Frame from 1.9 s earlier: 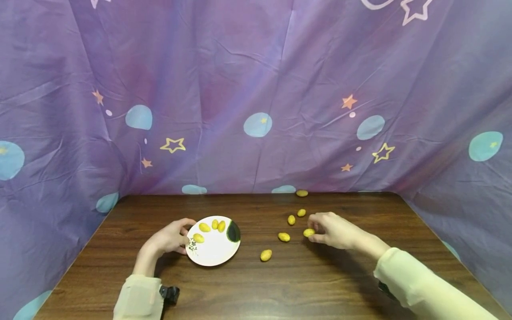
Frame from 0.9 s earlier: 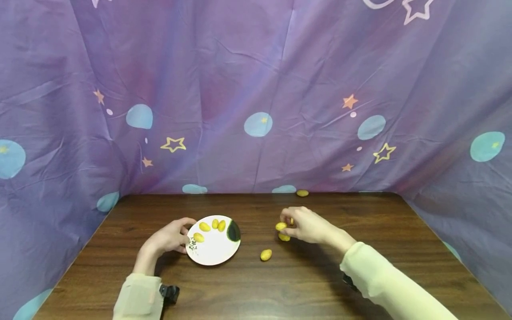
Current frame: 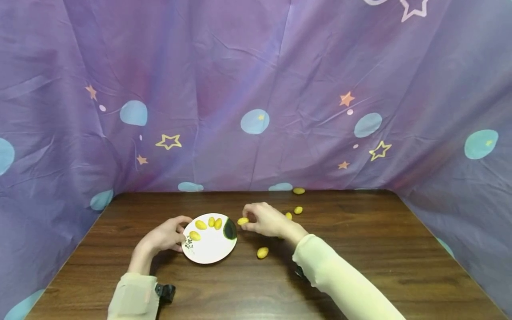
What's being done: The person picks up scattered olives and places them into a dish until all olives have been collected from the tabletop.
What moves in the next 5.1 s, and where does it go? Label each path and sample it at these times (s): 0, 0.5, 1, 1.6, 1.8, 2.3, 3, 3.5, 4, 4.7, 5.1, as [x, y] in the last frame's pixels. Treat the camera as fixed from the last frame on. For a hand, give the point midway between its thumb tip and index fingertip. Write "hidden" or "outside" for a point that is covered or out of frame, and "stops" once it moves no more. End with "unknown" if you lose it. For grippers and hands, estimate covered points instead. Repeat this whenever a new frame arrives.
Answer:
yellow olive: [243, 221] [227, 220] [221, 228] stops
right hand: [252, 222] [236, 221] [231, 227] [232, 230] [235, 226] [260, 207] [300, 186] [307, 188] [305, 193] [305, 195] [312, 193]

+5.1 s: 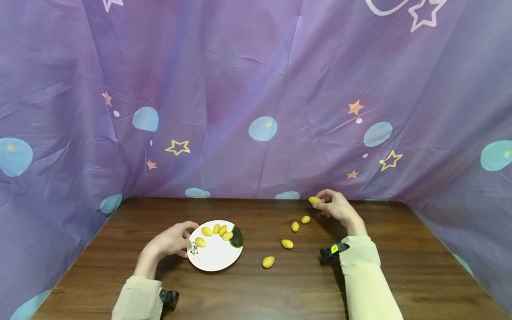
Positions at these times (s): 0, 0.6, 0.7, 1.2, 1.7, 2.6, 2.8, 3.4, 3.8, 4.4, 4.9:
yellow olive: [314, 200] [311, 199] [303, 201] [270, 210] [243, 222] [227, 246] stops
right hand: [320, 201] [316, 201] [309, 202] [278, 211] [252, 222] [238, 245] [237, 246] [245, 231] [273, 215] [302, 209] [316, 212]

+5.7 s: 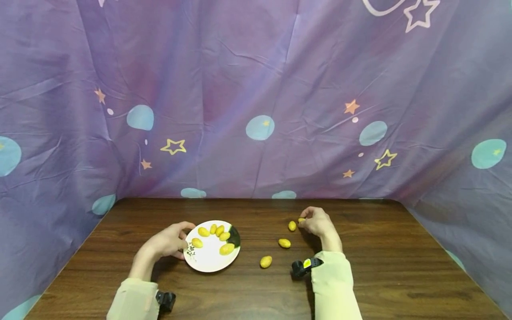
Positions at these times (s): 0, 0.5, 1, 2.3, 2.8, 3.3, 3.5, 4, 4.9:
yellow olive: [302, 220] [299, 212] [290, 206] [218, 235] [205, 256] stops
right hand: [307, 220] [305, 213] [294, 208] [228, 235] [217, 254] [215, 257] [214, 253] [236, 233] [293, 213]

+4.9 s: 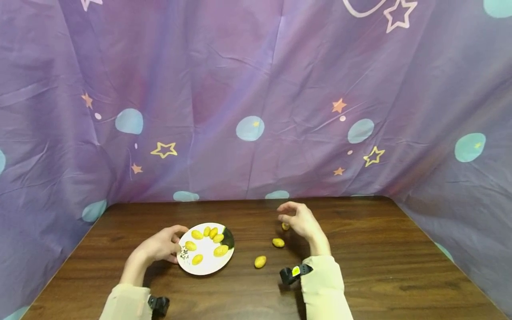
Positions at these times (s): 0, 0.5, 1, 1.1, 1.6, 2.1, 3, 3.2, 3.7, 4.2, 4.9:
yellow olive: [286, 226] [286, 226] [285, 227] [286, 228] [285, 227] [283, 220] [240, 217] [227, 223] [216, 230] [198, 242] [189, 252]
right hand: [285, 213] [291, 220] [293, 226] [293, 227] [292, 228] [289, 221] [248, 218] [235, 224] [224, 231] [208, 241] [202, 253]

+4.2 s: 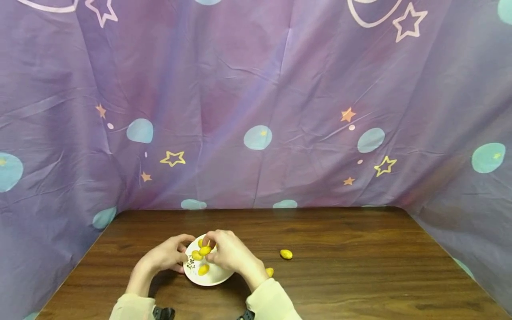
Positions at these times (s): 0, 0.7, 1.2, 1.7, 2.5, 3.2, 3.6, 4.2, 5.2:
yellow olive: [205, 251] [196, 261] stops
yellow olive: [286, 254] [286, 254] [286, 254] [286, 254] [286, 252] [286, 249] [280, 237] [267, 229] [221, 245]
right hand: [214, 250] [208, 262] [227, 246] [273, 232] [293, 252] [294, 249] [288, 238] [275, 231] [231, 245]

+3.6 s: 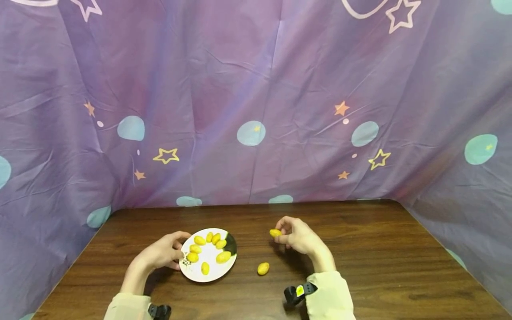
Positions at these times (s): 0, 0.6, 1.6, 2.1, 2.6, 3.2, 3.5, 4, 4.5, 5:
yellow olive: [275, 233] [262, 225] [217, 242] [208, 248] [203, 249] stops
right hand: [283, 234] [270, 227] [226, 241] [219, 245] [214, 244] [212, 231] [230, 226] [263, 236] [269, 261] [270, 268]

